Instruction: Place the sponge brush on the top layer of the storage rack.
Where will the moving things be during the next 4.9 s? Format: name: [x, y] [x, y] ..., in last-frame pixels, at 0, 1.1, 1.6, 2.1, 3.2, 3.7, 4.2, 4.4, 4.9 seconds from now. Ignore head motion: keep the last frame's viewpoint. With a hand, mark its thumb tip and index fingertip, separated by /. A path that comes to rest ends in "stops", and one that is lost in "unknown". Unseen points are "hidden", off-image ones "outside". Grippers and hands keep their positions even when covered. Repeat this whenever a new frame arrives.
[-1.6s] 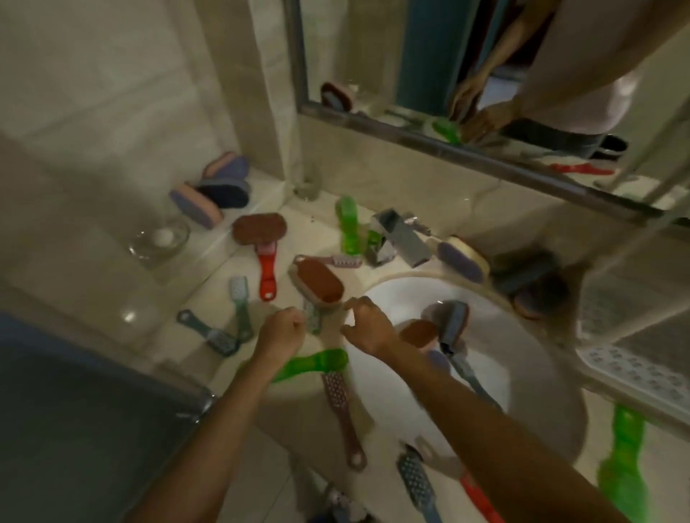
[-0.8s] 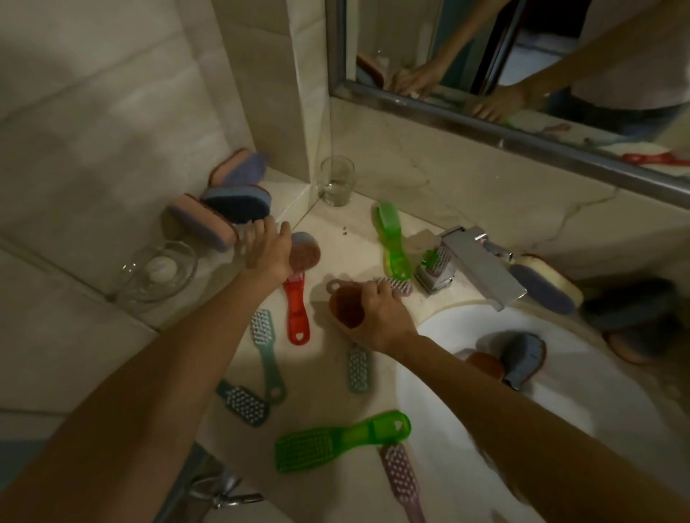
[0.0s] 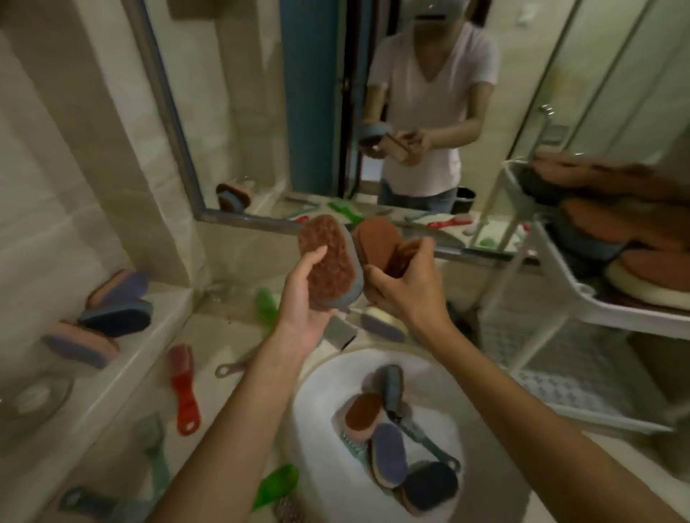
blue sponge with mottled brown top: [331, 261] [606, 204] [602, 207] [600, 208] hidden hidden hidden hidden hidden
pink sponge with brown top: [379, 246] outside [685, 201] [674, 196] outside stops
yellow sponge with purple and brown faces: [389, 454] [389, 454] [389, 454] [389, 454] [389, 454] [389, 454] [391, 449] [391, 446] [407, 436]
pink sponge with dark and brown faces: [429, 486] [429, 486] [429, 486] [429, 486] [429, 486] [429, 486] [427, 497] [436, 496] [454, 473]
left hand: [327, 250]/[342, 246] [607, 186]/[575, 189] [595, 185]/[566, 195] [591, 189]/[557, 196] [555, 171]/[553, 186] [363, 436]/[364, 444] [391, 455]/[383, 468] [400, 459]/[380, 456] [414, 452]/[395, 439]
right hand: [362, 266]/[397, 253] [672, 206]/outside [664, 207]/outside [658, 197]/[685, 175] [628, 203]/[612, 213] [430, 452]/[431, 450] [439, 506]/[427, 461] [447, 508]/[442, 459] [456, 481]/[469, 454]

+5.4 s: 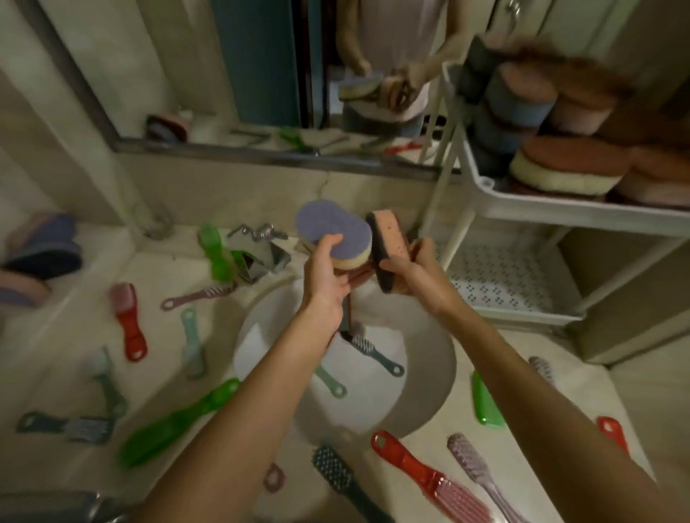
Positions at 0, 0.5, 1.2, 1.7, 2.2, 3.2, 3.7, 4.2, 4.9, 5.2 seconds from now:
yellow sponge with purple and brown faces: [333, 233] [426, 27] [586, 21] [577, 26] outside outside [682, 96] outside stops
pink sponge with dark and brown faces: [389, 249] [549, 42] [636, 82] [630, 85] [634, 87] [643, 93] stops
left hand: [342, 238]/[342, 235] [433, 44]/[432, 60] [583, 11]/[554, 57] [573, 19]/[552, 63] [675, 10]/[681, 32] [620, 103]/[622, 85] [619, 103]/[619, 90] [609, 33]/[600, 43] [286, 349]/[285, 360] [314, 333]/[302, 335]
right hand: [378, 259]/[403, 252] [528, 70]/[558, 64] [632, 80]/[631, 91] [606, 109]/[609, 86] outside/[648, 39] [679, 74]/outside [681, 92]/[655, 89] [646, 64]/[634, 47] [341, 356]/[334, 352] [345, 325]/[333, 301]

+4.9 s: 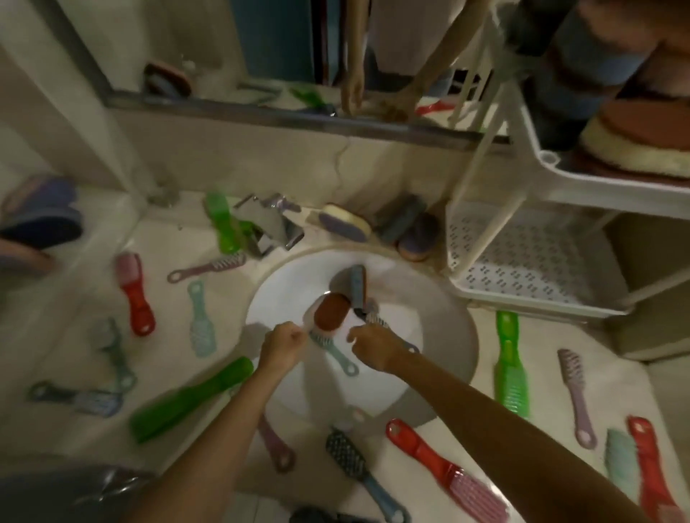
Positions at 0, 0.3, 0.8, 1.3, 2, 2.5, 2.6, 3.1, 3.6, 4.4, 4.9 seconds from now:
pink sponge with brown top: [331, 312] [331, 308] [333, 312] [337, 269] [462, 91] outside outside [675, 97] [680, 103] stops
blue sponge with brown top: [358, 287] [358, 287] [363, 281] [383, 262] [592, 105] outside outside outside outside outside outside
left hand: [298, 331]/[296, 342] [327, 313]/[314, 313] [338, 314]/[322, 307] [337, 270]/[342, 267] [474, 89]/[477, 87] outside outside outside/[677, 61] outside/[656, 66] outside outside
right hand: [356, 341]/[348, 336] [359, 305]/[348, 279] [358, 295]/[356, 280] [377, 284]/[376, 261] [577, 152]/[684, 30] outside outside outside outside outside outside

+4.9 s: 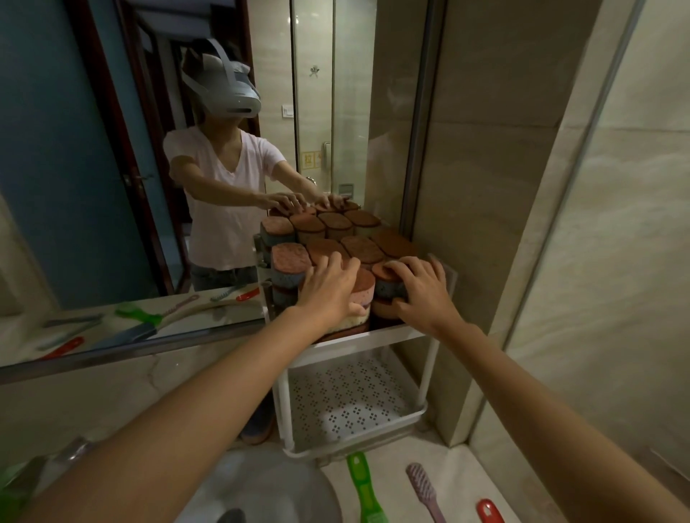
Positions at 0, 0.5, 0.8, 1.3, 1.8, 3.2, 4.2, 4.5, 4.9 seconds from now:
blue sponge with brown top: [397, 280] [416, 277] stops
yellow sponge with purple and brown faces: [165, 437] [165, 437] [165, 437] [167, 431] [160, 402] [285, 238] [291, 246] stops
blue sponge with dark and brown faces: [229, 408] [229, 408] [229, 408] [236, 400] [223, 393] [342, 224] [331, 234] stops
left hand: [365, 306]/[355, 262] [233, 320]/[234, 323] [180, 458]/[188, 461] [186, 412]/[182, 415] [171, 403]/[151, 398] [284, 231]/[279, 227] [285, 235]/[272, 223] [282, 237]/[285, 226] [283, 236]/[286, 226]
right hand: [391, 298]/[385, 263] [276, 363]/[272, 353] [224, 480]/[220, 458] [222, 415]/[229, 397] [220, 406]/[228, 365] [329, 229]/[354, 227] [316, 232]/[331, 209] [318, 242]/[322, 224] [315, 249]/[319, 230]

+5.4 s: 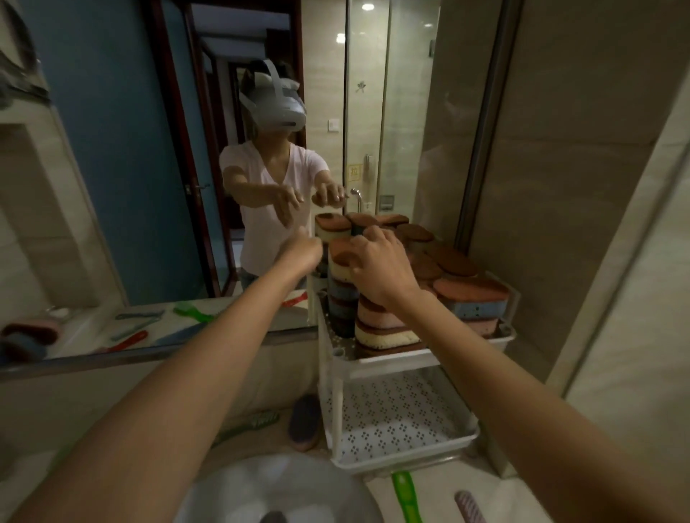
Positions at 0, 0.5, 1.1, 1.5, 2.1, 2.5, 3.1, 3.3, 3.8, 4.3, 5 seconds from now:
pink sponge with dark blue and brown faces: [305, 422] [305, 422] [305, 413] [251, 464] outside outside outside outside outside [197, 316] [427, 229]
pink sponge with purple and brown faces: hidden hidden hidden hidden outside outside outside outside outside [77, 341] [351, 216]
left hand: [313, 235]/[309, 231] [236, 493]/[243, 501] [243, 505]/[249, 516] [236, 504]/[229, 499] outside outside outside outside outside [107, 345]/[99, 322] [351, 208]/[344, 213]
right hand: [351, 257]/[346, 246] [283, 475]/[284, 465] [295, 440]/[311, 425] [262, 482]/[251, 479] outside outside outside outside outside/[3, 467] [181, 336]/[214, 333] [422, 223]/[444, 219]

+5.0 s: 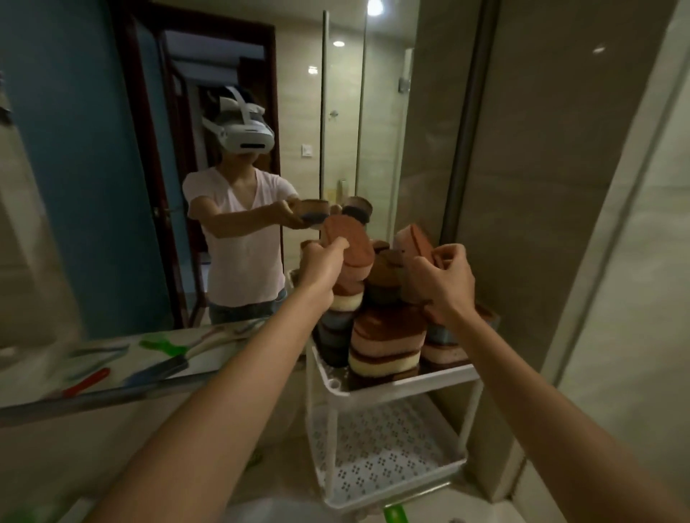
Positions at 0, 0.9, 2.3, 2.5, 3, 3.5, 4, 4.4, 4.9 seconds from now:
pink sponge with dark blue and brown faces: [416, 259] [404, 270] [413, 280] [413, 280] [413, 280] [413, 280] hidden hidden hidden
pink sponge with purple and brown faces: [347, 248] [362, 253] [441, 267] [441, 271] [443, 281] [446, 294] hidden hidden hidden
left hand: [344, 240]/[336, 243] [354, 251]/[357, 247] [418, 292]/[413, 266] [414, 303]/[413, 266] [419, 296]/[413, 260] [157, 391]/[167, 379] outside outside outside
right hand: [412, 254]/[431, 249] [396, 268]/[396, 263] [439, 266]/[441, 252] [431, 276]/[434, 260] [435, 270]/[433, 260] [210, 393]/[188, 395] outside outside outside

